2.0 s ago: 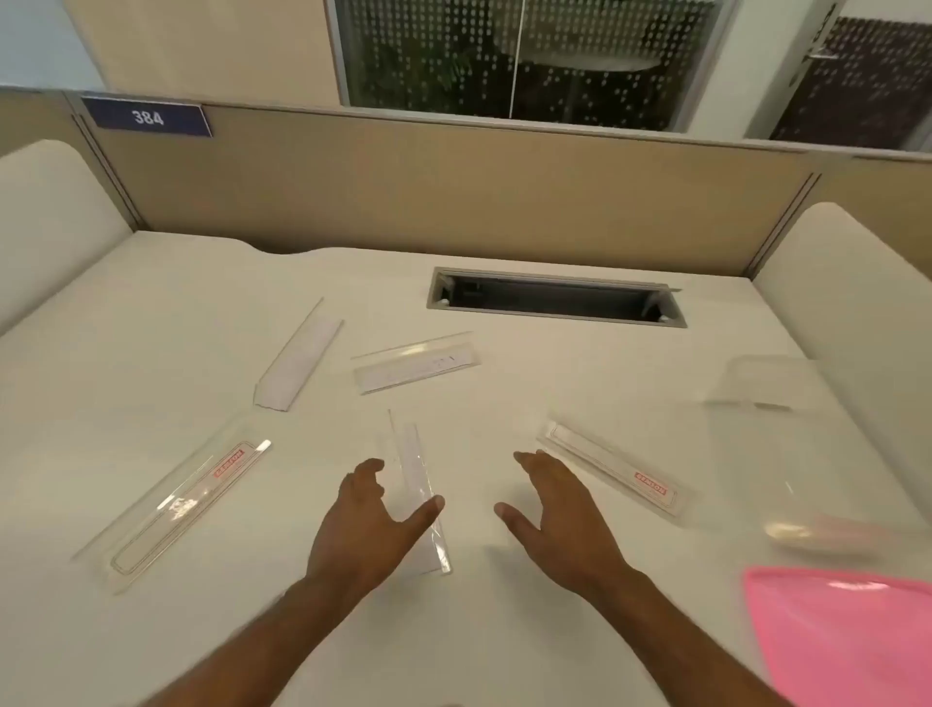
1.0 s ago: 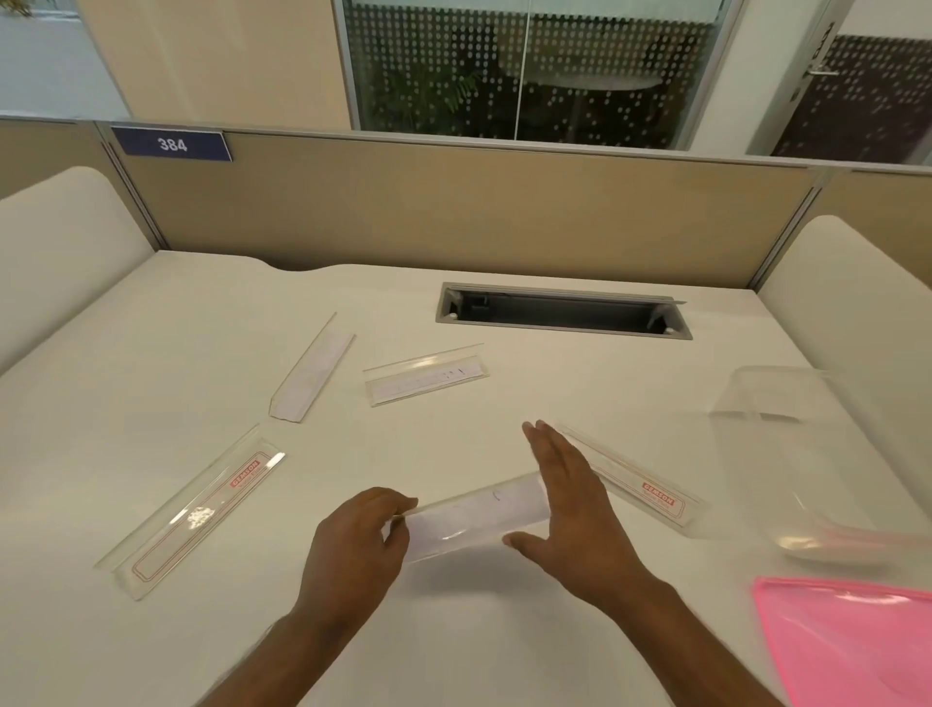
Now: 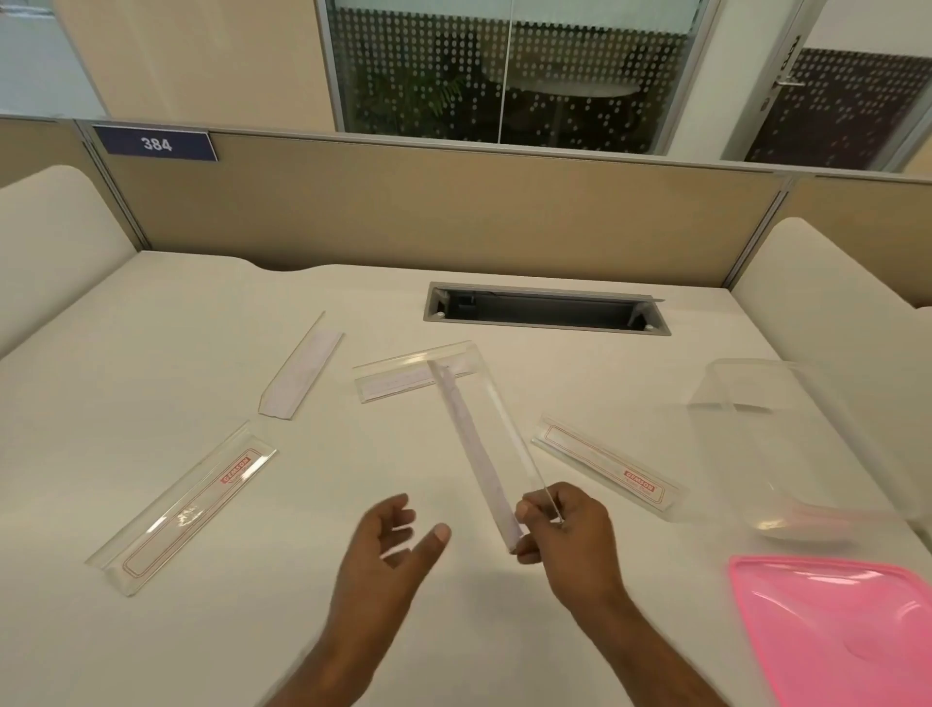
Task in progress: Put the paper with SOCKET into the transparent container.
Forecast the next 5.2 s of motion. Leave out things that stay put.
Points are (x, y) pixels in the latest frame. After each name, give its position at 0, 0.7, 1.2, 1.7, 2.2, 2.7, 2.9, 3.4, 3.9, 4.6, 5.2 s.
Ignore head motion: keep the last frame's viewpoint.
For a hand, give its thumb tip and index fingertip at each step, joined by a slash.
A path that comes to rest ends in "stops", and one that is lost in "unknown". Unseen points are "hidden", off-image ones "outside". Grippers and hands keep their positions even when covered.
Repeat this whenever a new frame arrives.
clear holder with SOCKET paper: (488, 452) (427, 451) (427, 473) (438, 476) (476, 450) (501, 463) (529, 484) (575, 489) (726, 400) (773, 440) (744, 454)
left hand: (445, 529)/(412, 498) (447, 529)/(415, 492) (380, 531)/(374, 466) (384, 521)/(388, 448) (411, 511)/(395, 417) (445, 499)/(434, 414) (463, 501)/(467, 417) (484, 484)/(480, 393) (513, 480)/(483, 433) stops
right hand: (527, 508)/(526, 516) (496, 508)/(504, 490) (492, 505)/(508, 395) (502, 501)/(513, 422) (556, 487)/(568, 405) (618, 429)/(597, 402) (578, 444)/(556, 427) (607, 487)/(589, 468) (757, 409)/(742, 394) (788, 448)/(792, 437) (756, 466)/(755, 453)

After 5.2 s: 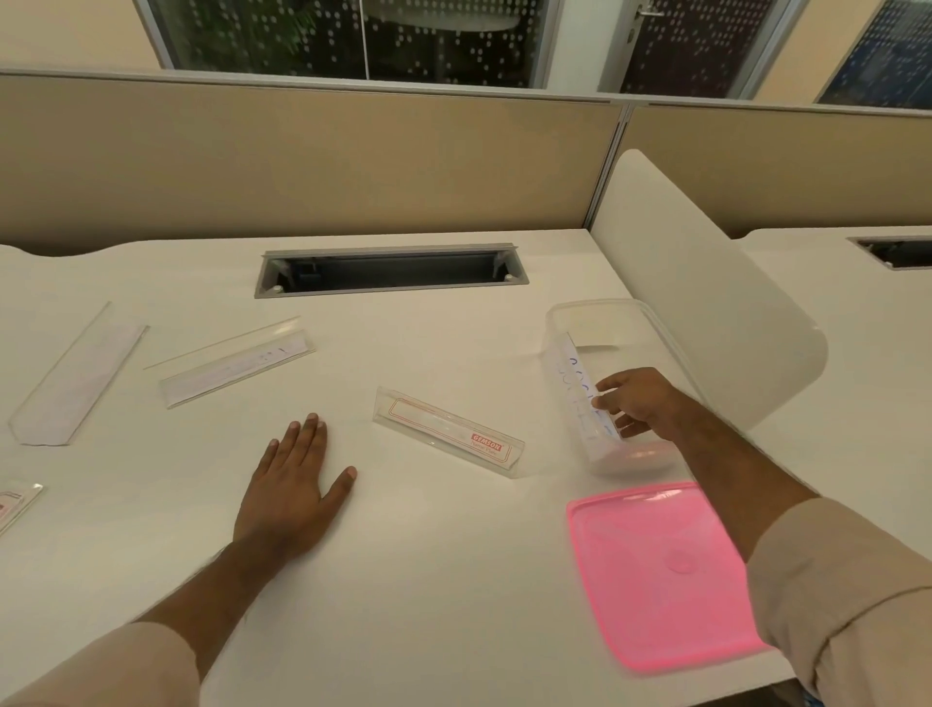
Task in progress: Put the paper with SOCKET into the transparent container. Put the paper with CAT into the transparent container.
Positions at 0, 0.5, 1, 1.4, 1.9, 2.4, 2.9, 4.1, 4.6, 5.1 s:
clear holder with CAT paper: (450, 430) (450, 430) (450, 430) (438, 430) (367, 442) (298, 456) (283, 479) (243, 474) (260, 452) (280, 451)
left hand: (346, 467)/(315, 419) (346, 466)/(315, 419) (346, 466)/(315, 418) (344, 467)/(314, 420) (282, 431)/(301, 430) (204, 496)/(223, 456) (171, 554)/(179, 477) (107, 562)/(93, 458) (124, 533)/(102, 441) (152, 522)/(140, 435)
right hand: (593, 408)/(596, 394) (597, 349)/(607, 343) (474, 406)/(476, 399) (459, 431)/(458, 442) (401, 460)/(397, 463) (349, 471)/(362, 437) (360, 422)/(359, 439) (333, 513)/(333, 424) (344, 491)/(339, 399) (364, 492)/(355, 407)

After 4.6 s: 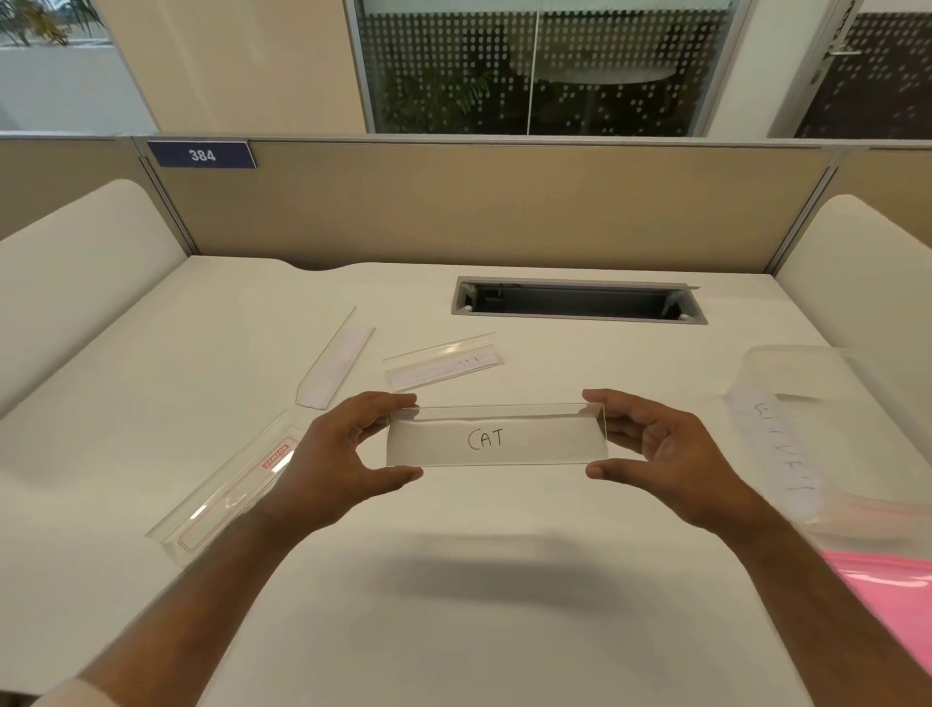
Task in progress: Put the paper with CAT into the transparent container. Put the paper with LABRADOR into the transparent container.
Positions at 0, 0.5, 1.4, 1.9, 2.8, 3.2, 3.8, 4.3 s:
clear holder with CAT paper: (495, 436) (510, 438) (675, 393) (863, 370) (784, 443) (775, 437) stops
left hand: (419, 474)/(416, 402) (438, 470)/(433, 403) (530, 454)/(490, 411) (535, 462)/(495, 416) (534, 463)/(495, 416) (533, 463)/(496, 415) (415, 405)/(398, 390) (381, 340)/(392, 371)
right hand: (592, 476)/(586, 398) (610, 480)/(600, 407) (728, 448)/(758, 391) (890, 413)/outside (841, 486)/(850, 484) (832, 453)/(838, 458) (586, 369)/(585, 375) (507, 324)/(515, 348)

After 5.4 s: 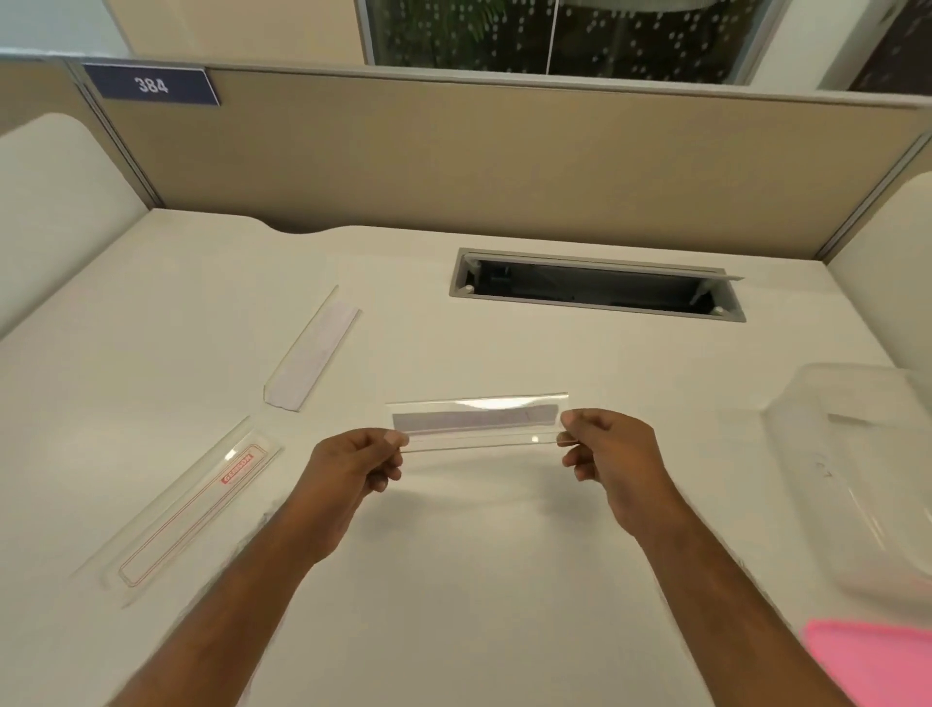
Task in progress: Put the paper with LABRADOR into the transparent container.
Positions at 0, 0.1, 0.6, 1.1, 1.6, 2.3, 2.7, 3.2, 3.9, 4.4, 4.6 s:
clear holder with LABRADOR paper: (478, 421) (484, 441) (486, 486) (488, 488) (492, 511) (496, 521) (518, 480) (502, 474) (480, 483) (494, 495) (496, 496)
left hand: (394, 437)/(407, 447) (399, 458)/(411, 469) (378, 464)/(398, 483) (379, 483)/(394, 496) (392, 469)/(404, 472) (493, 413)/(511, 387) (346, 460)/(364, 478) (369, 497)/(406, 490) (360, 484)/(381, 480) (369, 486)/(390, 481) (371, 487)/(394, 482)
right hand: (565, 420)/(561, 425) (576, 440)/(571, 446) (587, 497)/(578, 495) (590, 536)/(586, 527) (593, 491)/(580, 476) (516, 484)/(506, 480) (566, 478)/(555, 479) (552, 492)/(541, 482) (606, 536)/(635, 459) (600, 552)/(605, 451) (605, 563)/(605, 456)

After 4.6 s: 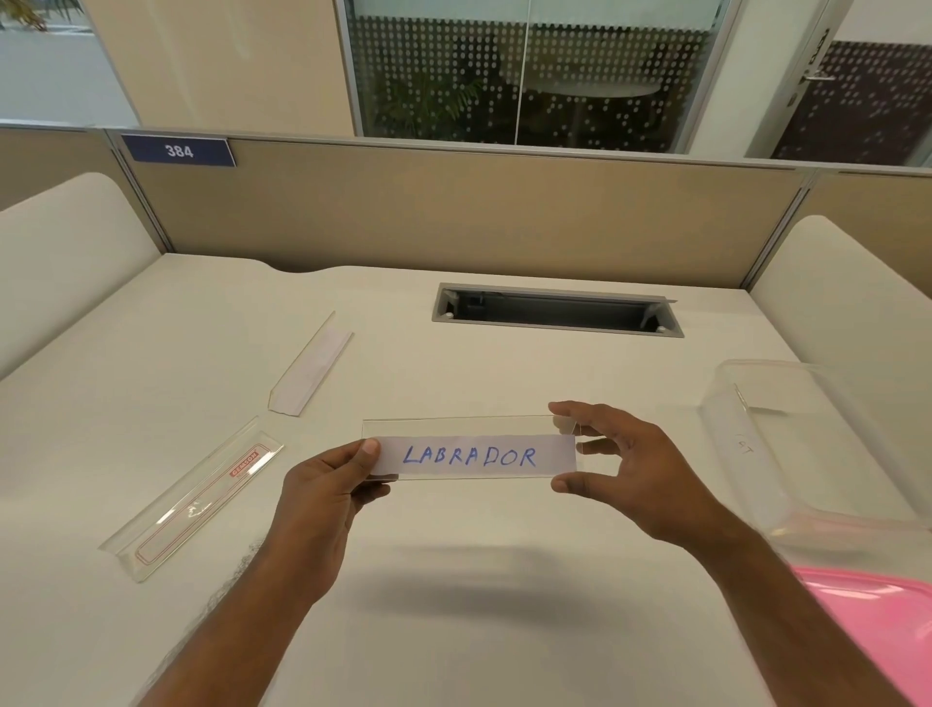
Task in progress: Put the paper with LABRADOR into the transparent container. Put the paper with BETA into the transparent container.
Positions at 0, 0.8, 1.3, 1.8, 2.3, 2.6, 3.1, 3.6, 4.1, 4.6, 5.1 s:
clear holder with LABRADOR paper: (470, 450) (548, 433) (708, 389) (827, 404) (779, 428) (749, 444) (742, 443) stops
clear holder with BETA paper: (194, 499) (194, 499) (194, 499) (194, 499) (194, 499) (194, 499) (194, 499) (194, 499) (194, 499) (240, 480) (357, 460)
left hand: (370, 444)/(388, 443) (425, 434)/(430, 431) (514, 452)/(480, 410) (518, 460)/(480, 417) (518, 460)/(482, 415) (517, 459)/(482, 415) (514, 459)/(480, 416) (373, 468)/(362, 431) (190, 490)/(180, 465) (166, 488)/(174, 508) (289, 443)/(306, 452)
right hand: (552, 485)/(551, 407) (623, 479)/(630, 410) (765, 447)/(798, 392) (856, 449)/(915, 417) (798, 476)/(848, 448) (784, 483)/(801, 473) (789, 461)/(803, 462) (599, 405)/(597, 410) (364, 423)/(364, 431) (310, 440)/(313, 423) (381, 467)/(364, 410)

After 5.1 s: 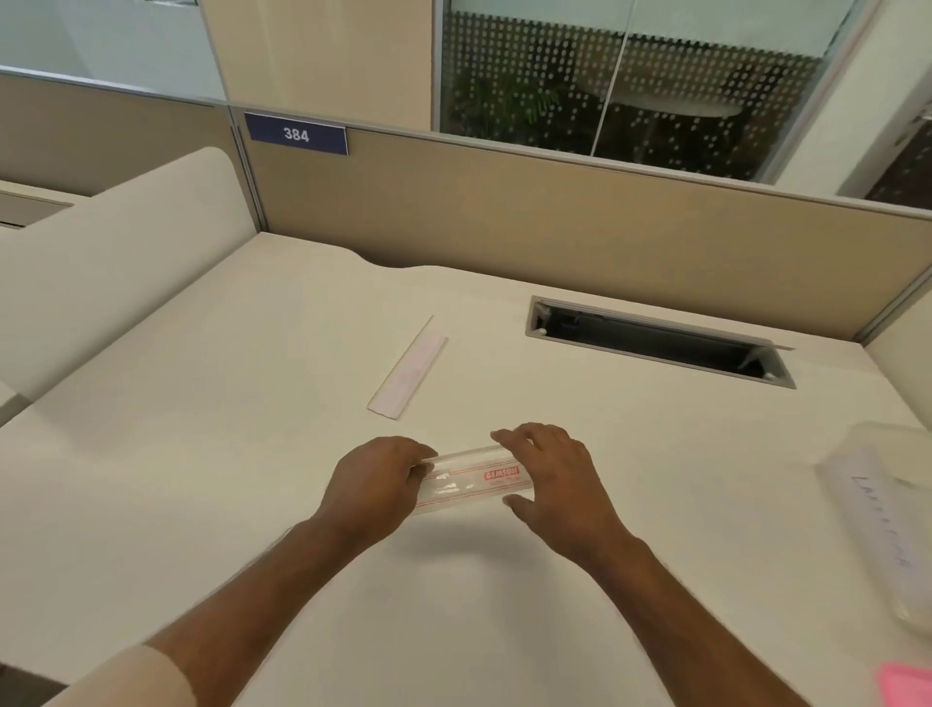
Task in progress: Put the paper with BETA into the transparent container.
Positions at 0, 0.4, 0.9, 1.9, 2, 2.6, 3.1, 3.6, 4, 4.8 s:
clear holder with BETA paper: (466, 478) (521, 491) (583, 450) (611, 455) (604, 463) (600, 476) (613, 471) (638, 466) (650, 469) (755, 470)
left hand: (416, 456)/(427, 466) (486, 468)/(490, 459) (549, 508)/(518, 463) (608, 552)/(574, 481) (588, 546)/(562, 474) (554, 526)/(558, 452) (559, 513)/(575, 442) (597, 517)/(608, 431) (606, 507)/(625, 429) (663, 485)/(652, 402)
right hand: (506, 495)/(494, 433) (586, 521)/(579, 461) (637, 538)/(669, 479) (633, 544)/(636, 493) (639, 538)/(659, 486) (693, 516)/(721, 433) (722, 526)/(744, 452) (779, 527)/(789, 445) (801, 546)/(811, 462) (915, 558)/(921, 483)

